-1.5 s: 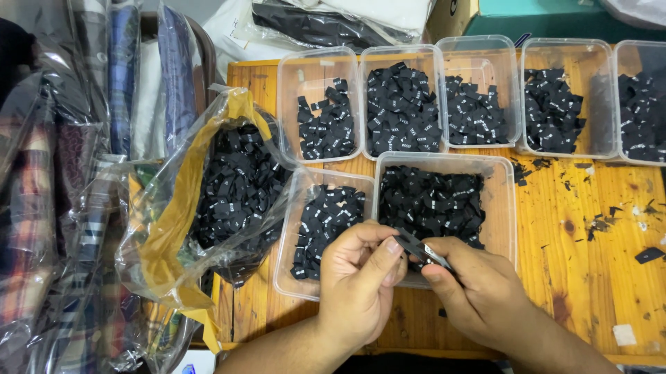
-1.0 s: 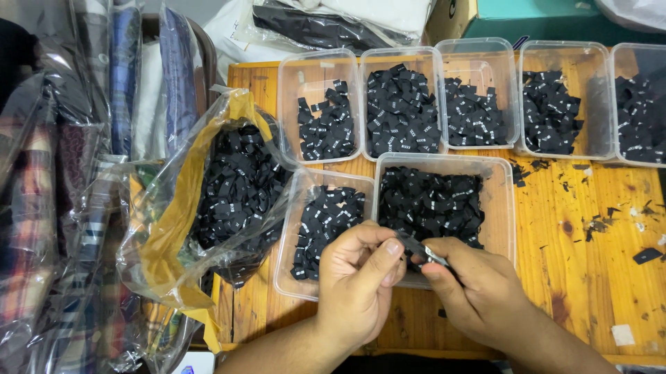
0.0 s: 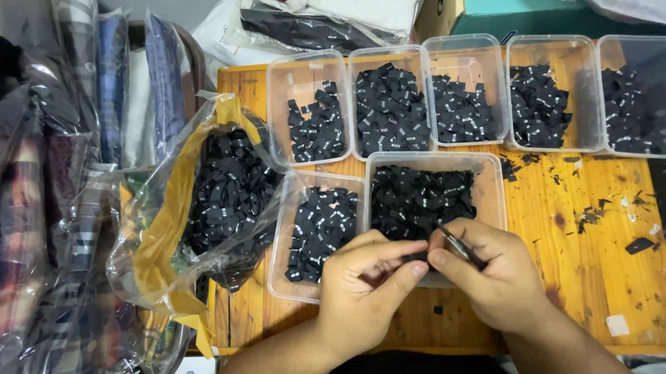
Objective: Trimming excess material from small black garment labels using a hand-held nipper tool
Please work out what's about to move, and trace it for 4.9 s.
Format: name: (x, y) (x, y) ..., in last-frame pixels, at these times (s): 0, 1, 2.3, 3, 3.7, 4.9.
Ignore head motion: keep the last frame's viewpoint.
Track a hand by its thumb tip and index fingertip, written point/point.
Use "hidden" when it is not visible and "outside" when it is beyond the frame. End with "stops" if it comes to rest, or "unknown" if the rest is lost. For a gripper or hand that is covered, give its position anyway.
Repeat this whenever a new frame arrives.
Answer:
hand-held thread nipper: (458, 245) (447, 237) (459, 246) (440, 202) (363, 121) (458, 228)
left hand: (423, 264)/(424, 244) (406, 259)/(405, 250) (391, 249)/(403, 235) (395, 266)/(392, 254) (374, 249)/(379, 248) (434, 253)/(428, 229)
right hand: (433, 253)/(435, 258) (431, 251)/(425, 259) (431, 255)/(435, 256) (421, 215)/(422, 216) (357, 136)/(361, 114) (437, 243)/(435, 234)

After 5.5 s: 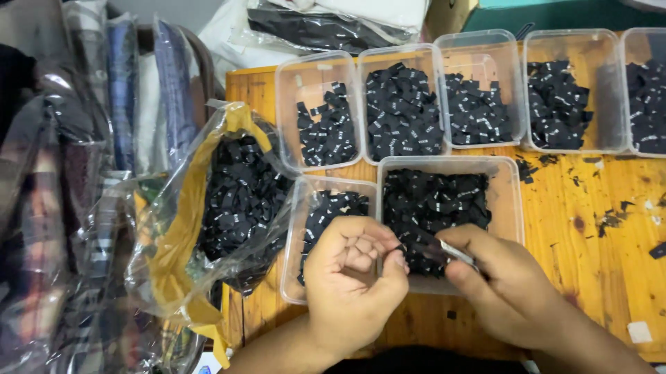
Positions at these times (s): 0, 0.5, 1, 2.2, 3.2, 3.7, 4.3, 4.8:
hand-held thread nipper: (447, 249) (457, 259) (450, 259) (442, 262) (442, 256) (445, 248) (467, 243) (464, 251)
small black garment label: (402, 248) (402, 254) (398, 254) (393, 250) (402, 255) (402, 254) (429, 259) (426, 261)
left hand: (401, 253)/(389, 241) (396, 256)/(384, 246) (398, 256)/(383, 248) (391, 254)/(380, 241) (402, 264)/(387, 259) (394, 258)/(398, 249) (418, 260)/(424, 260) (421, 262)/(421, 251)
right hand: (451, 267)/(435, 248) (441, 275)/(442, 261) (440, 275)/(440, 254) (439, 284)/(436, 255) (439, 279)/(436, 247) (439, 265)/(435, 243) (441, 255)/(442, 249) (432, 267)/(435, 263)

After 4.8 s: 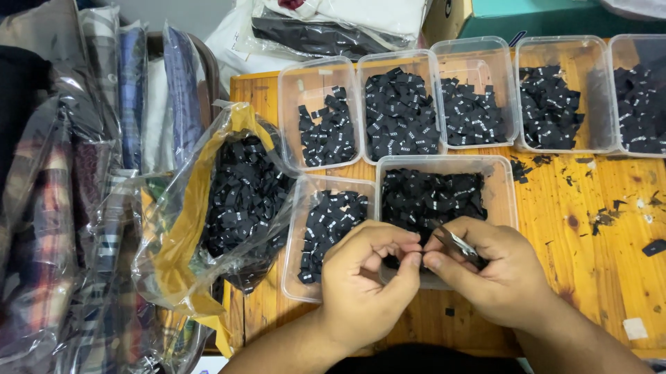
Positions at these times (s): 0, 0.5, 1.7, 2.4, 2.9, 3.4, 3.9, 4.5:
hand-held thread nipper: (459, 244) (464, 243) (458, 239) (442, 238) (422, 245) stops
small black garment label: (421, 252) (426, 251) (421, 245) (395, 242) stops
left hand: (416, 252)/(416, 240) (419, 254)/(417, 248) (418, 254)/(415, 226) (388, 246)/(390, 249) (391, 242)/(372, 240) stops
right hand: (428, 260)/(431, 256) (432, 253)/(435, 252) (430, 249)/(431, 249) (441, 253)/(416, 243) (428, 259)/(413, 260) (420, 267)/(416, 261) (419, 266)/(415, 257) (420, 264)/(415, 253)

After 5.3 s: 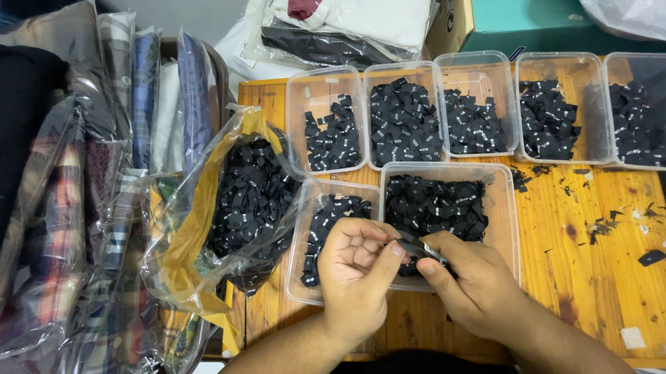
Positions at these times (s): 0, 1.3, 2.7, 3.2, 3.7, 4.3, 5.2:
hand-held thread nipper: (428, 251) (430, 249) (430, 251) (427, 250) (426, 248) (446, 249) (447, 250)
left hand: (396, 246)/(381, 240) (398, 244)/(381, 240) (399, 243)/(382, 240) (390, 240)/(375, 234) (394, 245)/(381, 236) (406, 245)/(387, 228) (409, 249)/(392, 227)
right hand: (424, 265)/(419, 255) (430, 260)/(424, 260) (426, 262)/(421, 259) (424, 260)/(417, 258) (425, 259)/(420, 259) (446, 263)/(443, 261) (445, 264)/(444, 260)

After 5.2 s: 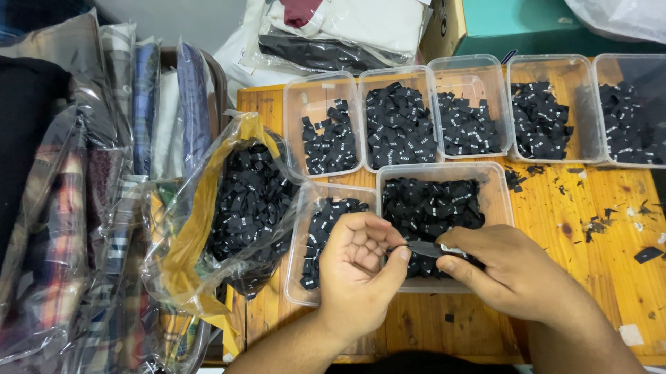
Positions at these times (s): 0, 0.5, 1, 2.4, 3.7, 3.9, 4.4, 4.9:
left hand: (405, 249)/(388, 228) (405, 252)/(393, 225) (405, 250)/(391, 226) (405, 244)/(410, 231) (400, 249)/(394, 237) (398, 247)/(399, 230) (394, 242)/(394, 234) (393, 241)/(392, 227)

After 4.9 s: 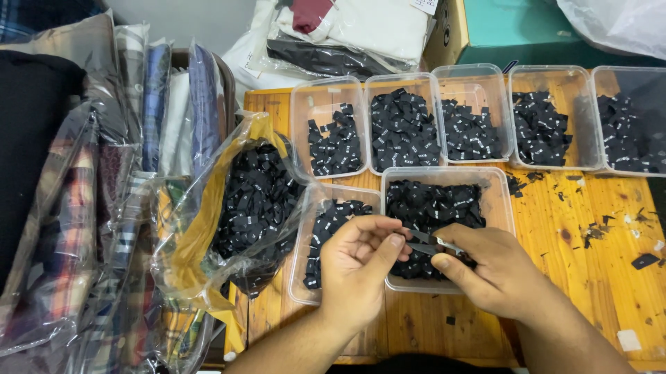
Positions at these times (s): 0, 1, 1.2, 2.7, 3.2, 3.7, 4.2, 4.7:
left hand: (399, 239)/(399, 226) (404, 241)/(405, 237) stops

